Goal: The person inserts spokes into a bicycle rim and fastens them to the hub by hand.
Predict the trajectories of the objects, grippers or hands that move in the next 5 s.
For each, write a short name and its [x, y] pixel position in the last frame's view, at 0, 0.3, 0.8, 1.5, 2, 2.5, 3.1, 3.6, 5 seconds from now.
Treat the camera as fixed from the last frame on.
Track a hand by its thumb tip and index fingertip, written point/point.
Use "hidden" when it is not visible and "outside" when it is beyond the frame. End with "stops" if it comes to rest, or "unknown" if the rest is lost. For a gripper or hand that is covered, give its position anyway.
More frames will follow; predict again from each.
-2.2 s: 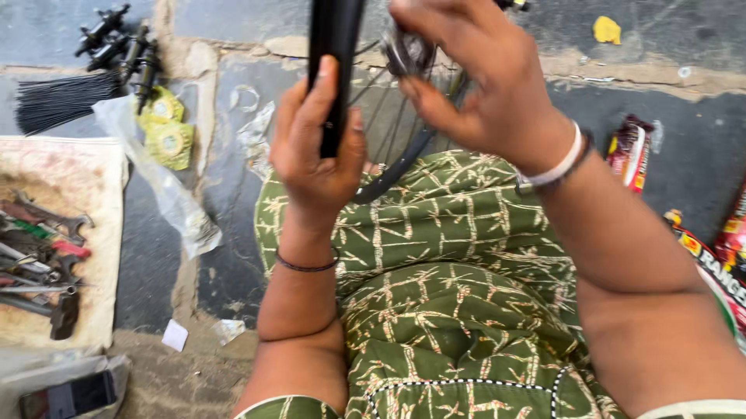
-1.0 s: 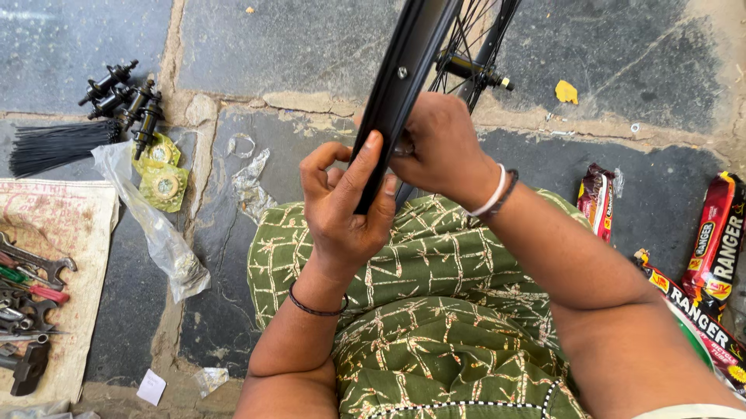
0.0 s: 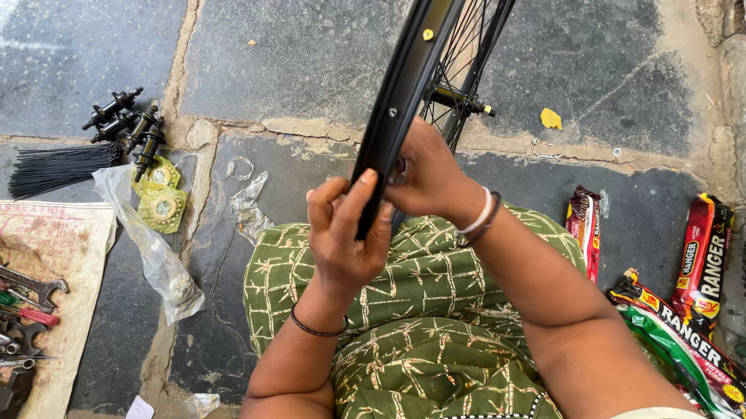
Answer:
black spoked bicycle wheel: [422, 95] [414, 94] [423, 101] [429, 100] [425, 102] [420, 103] [426, 103] [426, 108] [401, 144]
round metal spoke key: [400, 166] [386, 171] [394, 169] [428, 155] [421, 160] [441, 153] [425, 156] [439, 146] [450, 136]
left hand: [383, 201]/[365, 172] [376, 200]/[359, 168] [382, 206]/[371, 175] [391, 199]/[377, 166] [377, 199]/[361, 166] [376, 197]/[363, 162] [383, 197]/[370, 162] [382, 197]/[370, 162] [355, 181]/[367, 168]
right hand: [372, 176]/[364, 149] [390, 202]/[386, 179] [377, 174]/[399, 140] [408, 183]/[414, 154] [360, 163]/[363, 134] [397, 186]/[392, 161] [367, 160]/[369, 135] [391, 179]/[400, 154] [483, 129]/[473, 108]

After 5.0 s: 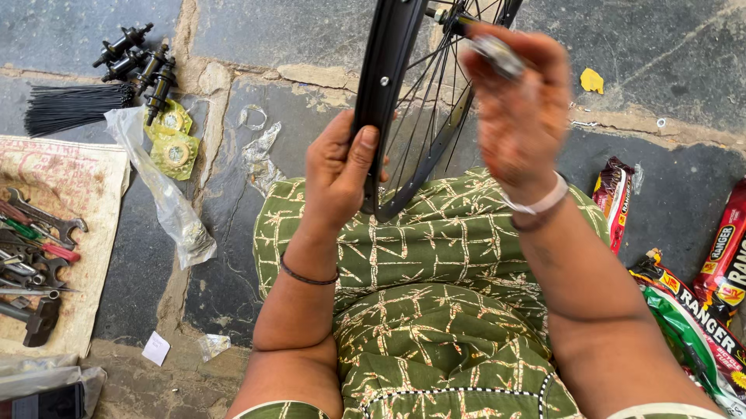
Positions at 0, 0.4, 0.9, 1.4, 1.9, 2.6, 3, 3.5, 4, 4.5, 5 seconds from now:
black spoked bicycle wheel: [425, 87] [427, 73] [432, 67] [421, 65] [415, 63] [426, 65] [407, 67] [407, 68] [406, 66] [405, 66] [421, 57]
round metal spoke key: [495, 56] [562, 244] [567, 254] stops
left hand: [370, 129]/[385, 115] [366, 89]/[383, 68] [358, 38]/outside [338, 47]/[317, 1] [387, 70]/[387, 58] [396, 64]/[392, 57] [407, 65]/[401, 58] [408, 63]/[405, 54] [405, 52]/[400, 44] [406, 52]/[400, 43] [399, 57]/[394, 48]
right hand: [525, 72]/[516, 45] [554, 255]/[565, 242] [471, 171]/[477, 151] [439, 109]/[442, 65] [421, 89]/[431, 55] [442, 99]/[449, 79] [440, 72]/[449, 64] [467, 70]/[471, 55] [459, 82]/[466, 77] [460, 69]/[465, 57] [414, 115]/[411, 117]

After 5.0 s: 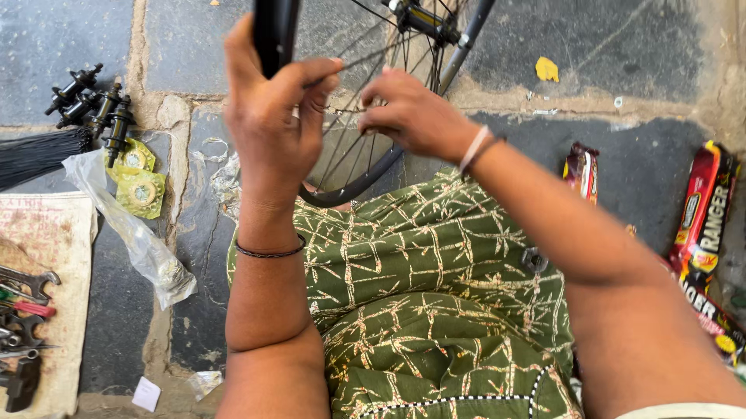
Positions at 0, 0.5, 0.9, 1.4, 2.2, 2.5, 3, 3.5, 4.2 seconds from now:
black spoked bicycle wheel: [367, 70] [382, 49] [386, 46] [367, 54] [387, 86] [363, 91] [350, 95] [360, 72] [406, 66]
left hand: [339, 74]/[332, 66] [325, 114]/[324, 57] [339, 123]/[351, 85] [334, 132]/[353, 93] [350, 139]/[366, 98] [318, 160]/[338, 134] [258, 236]/[274, 221] [291, 218]/[290, 191] [378, 160]/[389, 122]
right hand: [375, 125]/[372, 127] [386, 76]/[380, 78] [383, 91]/[378, 92] [374, 144]/[379, 124] [381, 157]/[376, 152] [461, 130]/[456, 107] [523, 124]/[525, 97] [546, 88]/[543, 77] [374, 173]/[336, 156]

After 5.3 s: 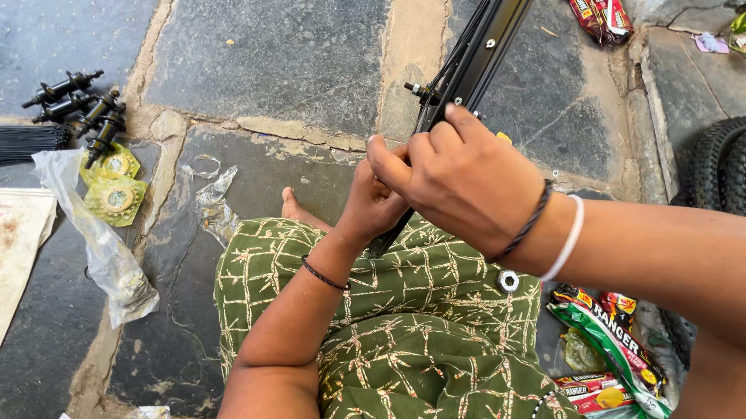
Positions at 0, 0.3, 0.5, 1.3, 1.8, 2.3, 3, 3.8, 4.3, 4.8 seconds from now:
black spoked bicycle wheel: [460, 87] [458, 95] [453, 97] [437, 100] [436, 101] [430, 105] [432, 104] [428, 119] [435, 125] [429, 128]
left hand: [421, 183]/[422, 157] [416, 180]/[413, 163] [413, 181]/[410, 160] [400, 155]/[402, 142] [399, 167]/[396, 152] [392, 165]/[396, 147] [389, 167]/[399, 148] [359, 193]/[352, 147] [381, 223]/[387, 201] [382, 214]/[389, 199]
right hand: [408, 173]/[388, 140] [405, 174]/[395, 144] [403, 177]/[390, 143] [422, 149]/[405, 132] [399, 155]/[407, 148] [402, 158]/[400, 150] [403, 157]/[400, 151] [399, 163]/[396, 155] [410, 147]/[424, 124] [427, 129]/[430, 130]

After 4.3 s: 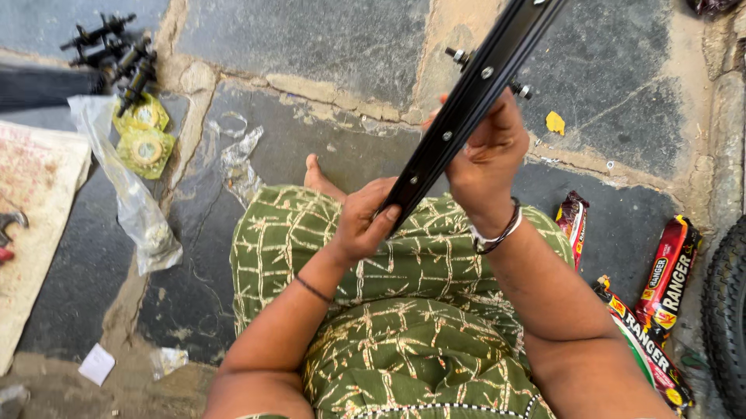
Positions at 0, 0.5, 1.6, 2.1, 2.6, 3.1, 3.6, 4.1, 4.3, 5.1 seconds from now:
black spoked bicycle wheel: [472, 99] [464, 101] [403, 92] [374, 104] [445, 85] [487, 97] [506, 84] [505, 73] [511, 72] [479, 85]
small silver spoke nipple: hidden hidden hidden [524, 165] [541, 152] [567, 138] hidden hidden hidden hidden
left hand: [396, 205]/[406, 181] [399, 196]/[409, 179] [268, 190]/[285, 173] [232, 223]/[266, 213] [387, 204]/[383, 183] [442, 174]/[453, 147] [456, 166]/[465, 143] [456, 166]/[455, 163] [459, 174]/[448, 167] [428, 175]/[425, 147]
right hand: [437, 124]/[457, 99] [461, 104]/[464, 105] [528, 172]/[543, 154] [525, 163]/[527, 160] [543, 148]/[544, 147] [578, 162]/[574, 154] [492, 181]/[468, 167] [465, 171]/[452, 154] [442, 183]/[440, 166] [440, 190]/[428, 162]

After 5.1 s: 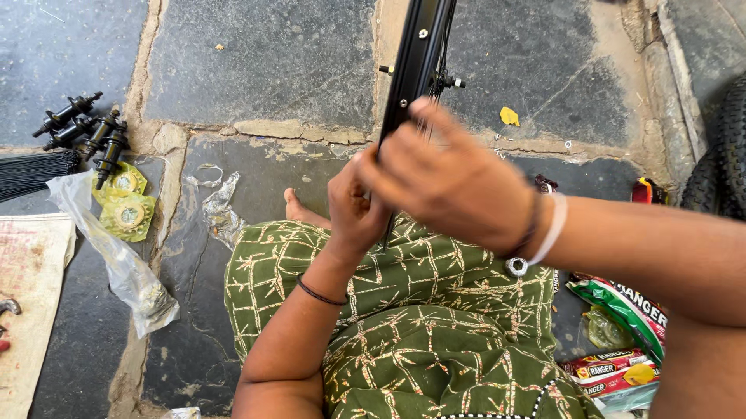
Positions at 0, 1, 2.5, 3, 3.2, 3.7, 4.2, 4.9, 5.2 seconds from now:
black spoked bicycle wheel: [415, 81] [425, 89] [421, 93] [419, 93] [424, 95] [408, 92] [404, 80] [402, 97] [394, 93]
small silver spoke nipple: hidden hidden hidden hidden [387, 175] [373, 161] hidden hidden hidden
left hand: [387, 171]/[379, 147] [380, 179]/[372, 169] [381, 184]/[381, 170] [374, 178]/[383, 165] [374, 183]/[378, 171] [363, 167]/[352, 161] [367, 168]/[322, 128] [331, 104]/[300, 51] [329, 95]/[341, 81]
right hand: [395, 177]/[378, 152] [385, 170]/[392, 162] [383, 168]/[395, 167] [385, 173]/[378, 159] [383, 167]/[394, 166] [375, 158]/[370, 147] [361, 103]/[375, 97] [391, 161]/[392, 143] [400, 144]/[390, 115]

